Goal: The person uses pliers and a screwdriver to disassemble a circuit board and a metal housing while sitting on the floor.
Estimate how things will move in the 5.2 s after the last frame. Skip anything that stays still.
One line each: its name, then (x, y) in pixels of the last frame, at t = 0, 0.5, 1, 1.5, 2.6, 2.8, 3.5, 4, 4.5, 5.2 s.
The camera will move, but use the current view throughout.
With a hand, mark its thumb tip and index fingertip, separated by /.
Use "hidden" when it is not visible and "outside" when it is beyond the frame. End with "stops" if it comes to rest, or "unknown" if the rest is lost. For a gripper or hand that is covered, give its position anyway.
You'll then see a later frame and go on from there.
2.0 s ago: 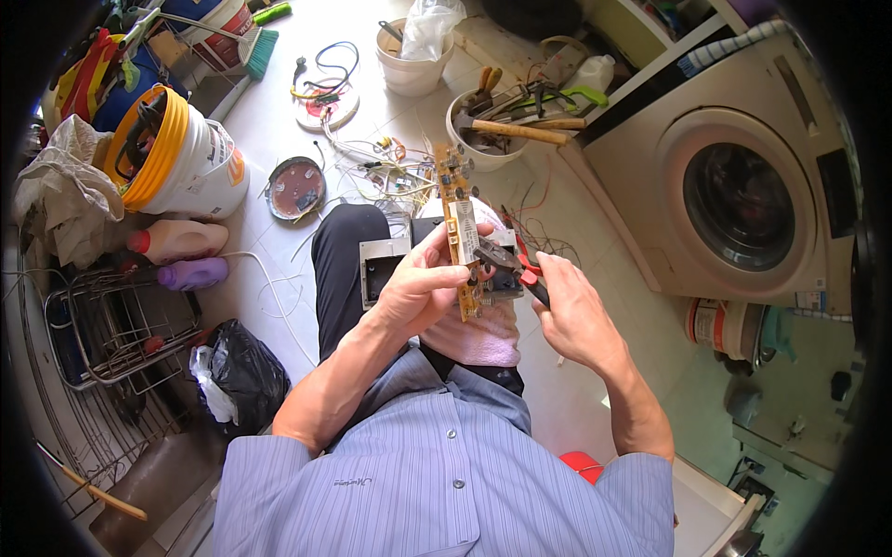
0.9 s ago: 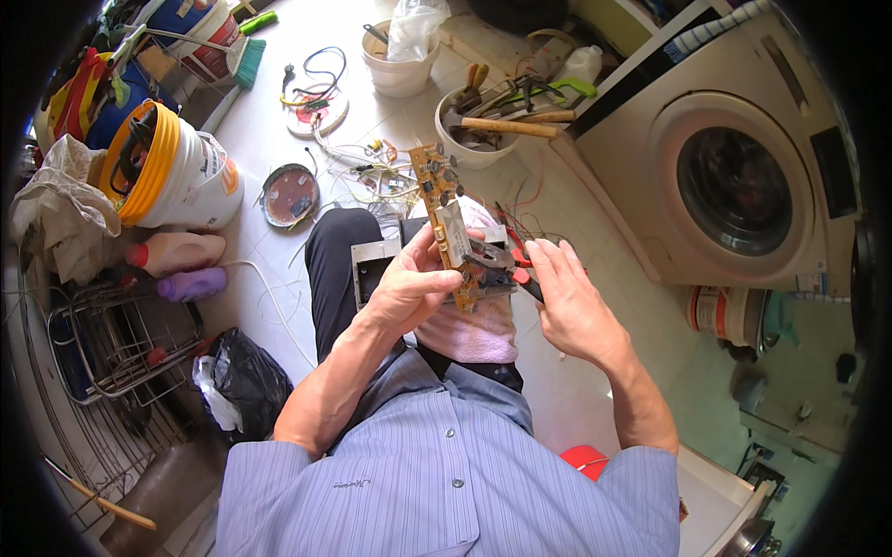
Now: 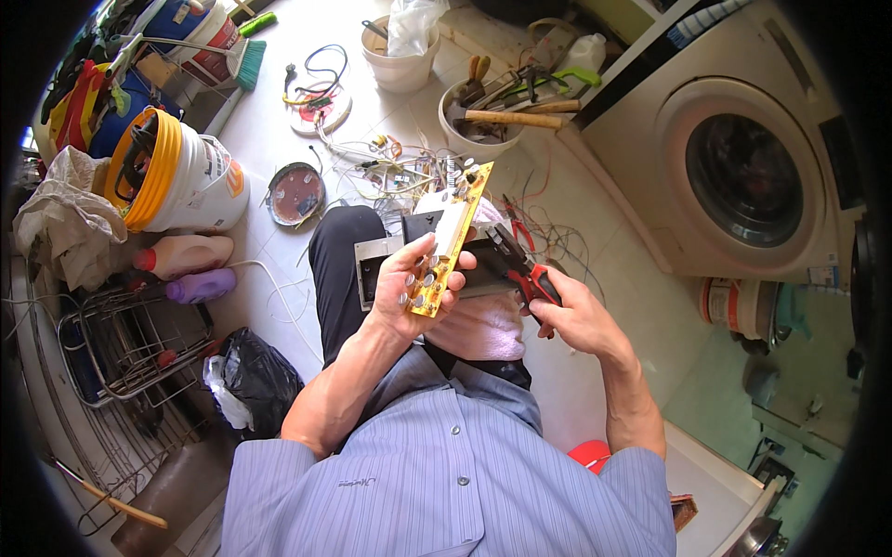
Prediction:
yellow circuit board: (450, 240) (445, 237) (413, 199) (412, 198) (430, 220) (431, 219) (432, 216) (436, 217) (441, 212) (460, 215)
red and black pliers: (527, 274) (555, 279) (542, 349) (520, 349) hidden hidden hidden hidden hidden hidden
curved knife with wooden handle: hidden hidden (563, 278) (563, 278) (544, 284) (503, 297) (500, 284) (500, 287) (502, 274) (505, 275)
white rectangular display module: (449, 227) (437, 223) (407, 187) (406, 189) (421, 212) (421, 213) (426, 217) (430, 219) (439, 219) (456, 226)
left hand: (420, 232)/(467, 232) (417, 236)/(458, 249) (395, 205)/(415, 208) (398, 211)/(416, 206) (404, 212)/(439, 230) (403, 214)/(439, 232) (417, 218)/(442, 223) (424, 219)/(446, 222) (458, 247)/(455, 217) (471, 265)/(468, 218)
right hand: (537, 307)/(524, 277) (560, 307)/(549, 291) (544, 361)/(543, 360) (533, 330)/(539, 327) (539, 298)/(533, 294) (496, 314)/(501, 304) (493, 302)/(498, 293) (494, 303)/(505, 302) (500, 275)/(509, 289) (507, 273)/(509, 295)

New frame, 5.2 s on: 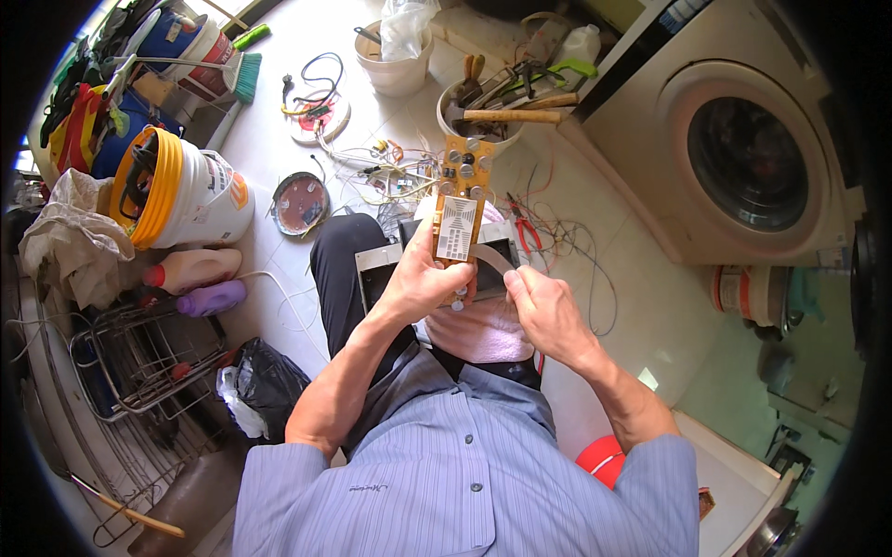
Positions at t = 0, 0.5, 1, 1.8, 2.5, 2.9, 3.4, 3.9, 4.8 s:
yellow circuit board: (460, 217) (472, 218) (485, 217) (495, 232) (497, 238) (497, 242) (495, 244) (501, 248) (516, 259)
curved knife with wooden handle: (509, 276) (511, 276) (518, 280) (517, 272) (524, 282) (528, 289) (527, 289) (530, 303) (528, 324)
white rectangular display module: (456, 228) (467, 227) (481, 227) (489, 235) (492, 242) (492, 245) (492, 245) (499, 255) (511, 274)
left hand: (473, 267)/(468, 220) (477, 268)/(478, 209) (480, 265)/(486, 216) (493, 279)/(501, 230) (495, 283)/(505, 241) (496, 288)/(505, 246) (495, 288)/(506, 251) (498, 292)/(508, 258) (496, 309)/(508, 269)
right hand: (510, 273)/(514, 295) (513, 276)/(517, 309) (519, 276)/(526, 309) (513, 279)/(530, 286) (524, 296)/(541, 289) (521, 301)/(542, 297) (519, 304)/(535, 301) (520, 316)/(535, 318) (521, 334)/(537, 348)

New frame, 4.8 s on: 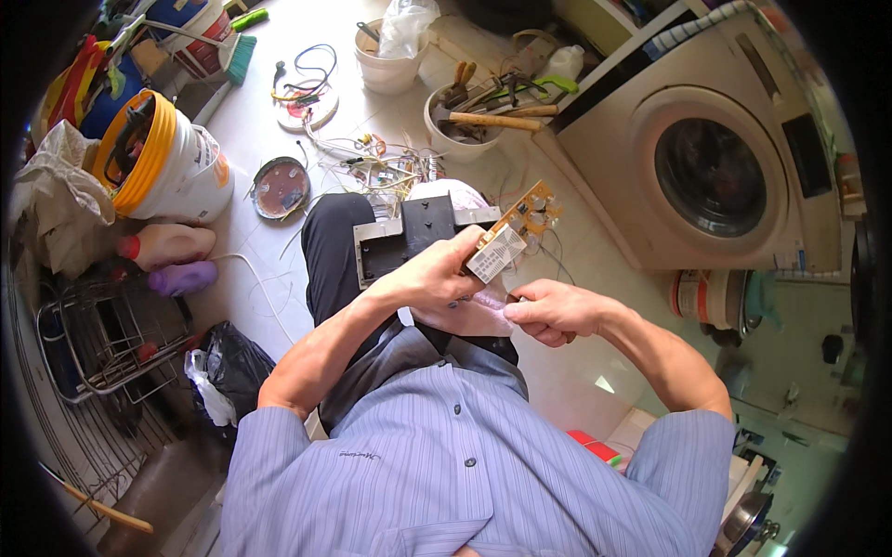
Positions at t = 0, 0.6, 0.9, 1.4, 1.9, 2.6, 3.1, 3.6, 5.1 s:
yellow circuit board: (502, 240) (506, 255) (509, 245) (476, 231) (466, 226) (477, 226) (483, 242) (477, 236) (456, 231)
curved knife with wooden handle: (511, 298) (508, 303) (517, 294) (552, 253) (529, 245) (524, 261) (518, 262) (511, 252) (522, 340)
white rectangular display module: (496, 253) (499, 264) (501, 258) (464, 222) (456, 220) (470, 236) (476, 252) (466, 246) (446, 225)
left hand: (482, 285)/(493, 249) (479, 303)/(495, 259) (482, 292)/(496, 242) (469, 257)/(485, 222) (441, 241)/(476, 206) (485, 276)/(468, 197) (487, 294)/(481, 227) (484, 282)/(473, 222) (441, 247)/(472, 225)
right hand: (505, 308)/(518, 322) (511, 309)/(525, 332) (521, 303)/(541, 314) (537, 266)/(546, 275) (520, 257)/(518, 273) (511, 266)/(516, 277) (507, 263)/(509, 287) (502, 257)/(516, 266) (520, 347)/(520, 351)

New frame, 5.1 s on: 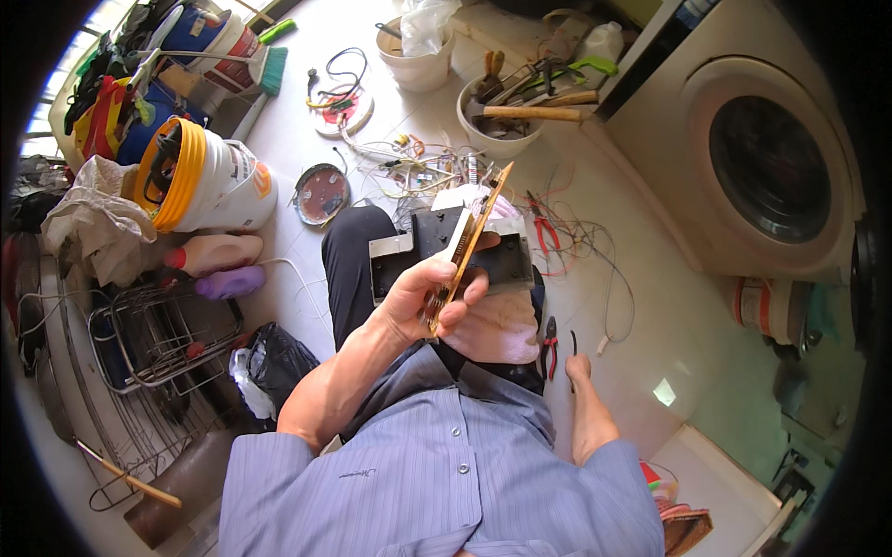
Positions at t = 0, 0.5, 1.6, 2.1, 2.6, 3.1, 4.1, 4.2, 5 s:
yellow circuit board: (470, 248) (466, 240) (476, 230) (458, 225) (477, 231) (481, 241) (518, 248) (517, 251) (487, 241)
red and black pliers: (551, 347) (551, 347) (574, 286) (539, 281) (526, 289) (526, 299) (568, 320) (570, 322) (576, 356)
curved knife with wooden handle: (574, 348) (570, 346) (562, 363) (562, 363) (562, 363) (562, 363) hidden hidden hidden
white rectangular display module: (459, 241) (458, 226) (467, 231) (456, 231) (474, 240) (479, 251) (517, 263) (517, 265) (557, 267)
left hand: (447, 268)/(493, 239) (455, 249)/(493, 220) (485, 275)/(480, 211) (471, 273)/(458, 209) (485, 284)/(478, 214) (480, 299)/(499, 257) (521, 309)/(539, 287) (519, 315)/(541, 291) (499, 286)/(521, 269)
right hand: (571, 357)/(571, 360) (564, 350)/(573, 354) (561, 299)/(562, 297) (543, 303)/(546, 286) (532, 310)/(540, 295) (529, 319)/(532, 299) (567, 354)/(577, 337) (563, 357)/(571, 342) (586, 373)/(546, 394)

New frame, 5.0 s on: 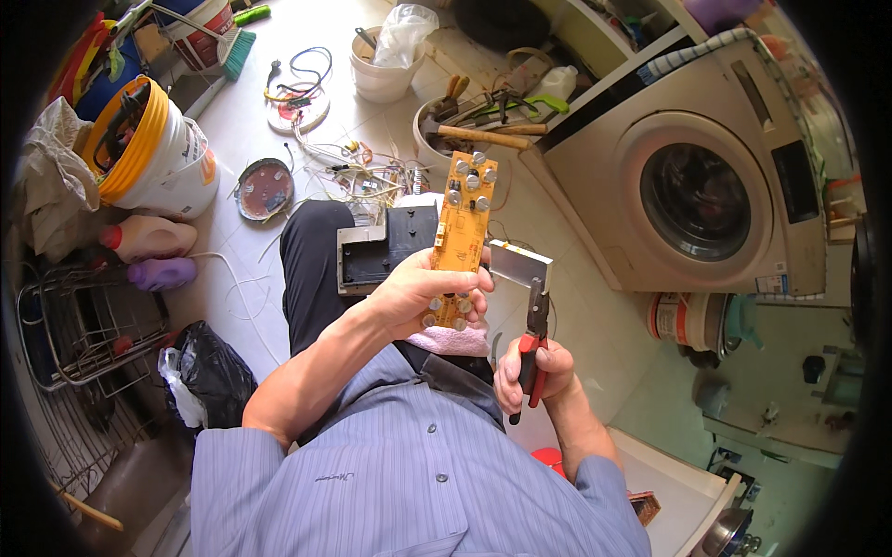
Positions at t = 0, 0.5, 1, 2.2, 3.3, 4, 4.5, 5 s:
yellow circuit board: (461, 240) (452, 244) (448, 238) (434, 240) (429, 242) (425, 245) (423, 244) (416, 246)
red and black pliers: (534, 343) (520, 344) (516, 340) (505, 344) (512, 322) (503, 315) (501, 315) (478, 309)
white rectangular display module: (520, 265) (505, 271) (503, 268) (492, 276) (484, 255) (474, 244) (472, 246) (456, 238)
left hand: (474, 277)/(487, 266) (459, 273)/(476, 285) (447, 276)/(470, 280) (421, 270)/(458, 285) (442, 254)/(461, 269) (438, 253)/(457, 266) (439, 254)/(454, 265) (444, 254)/(450, 262)
right hand: (548, 353)/(513, 376) (531, 354)/(500, 376) (529, 352)/(493, 374) (521, 358)/(482, 377) (531, 318)/(489, 352) (523, 312)/(477, 334) (520, 313)/(479, 338) (495, 304)/(458, 326)

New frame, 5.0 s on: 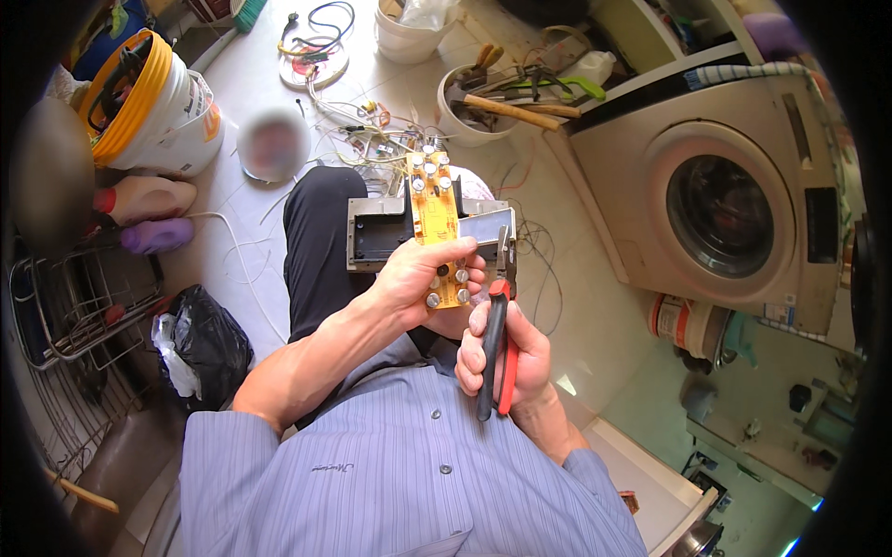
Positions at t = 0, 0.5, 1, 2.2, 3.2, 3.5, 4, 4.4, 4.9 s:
yellow circuit board: (438, 228) (438, 231) (447, 228) (449, 222) (451, 211) (454, 223) (280, 195) (264, 204) (284, 247)
red and black pliers: (500, 306) (502, 310) (511, 335) (497, 328) (505, 322) (510, 321) (512, 311) (499, 309) (468, 289)
white rectangular display module: (485, 227) (483, 231) (492, 261) (480, 266) (495, 257) (510, 249) (509, 237) (485, 233) (437, 227)
left hand: (468, 241)/(473, 248) (465, 243)/(473, 250) (471, 262)/(485, 255) (462, 246)/(492, 238) (474, 255)/(492, 234) (465, 243)/(490, 235) (277, 197)/(295, 192) (270, 212)/(277, 206) (286, 255)/(286, 252)
right hand: (519, 302)/(479, 323) (519, 308)/(483, 335) (508, 362)/(486, 364) (482, 352)/(477, 344) (490, 345)/(483, 344) (502, 344)/(487, 342) (505, 339)/(484, 339) (484, 333)/(476, 334) (463, 304)/(472, 295)

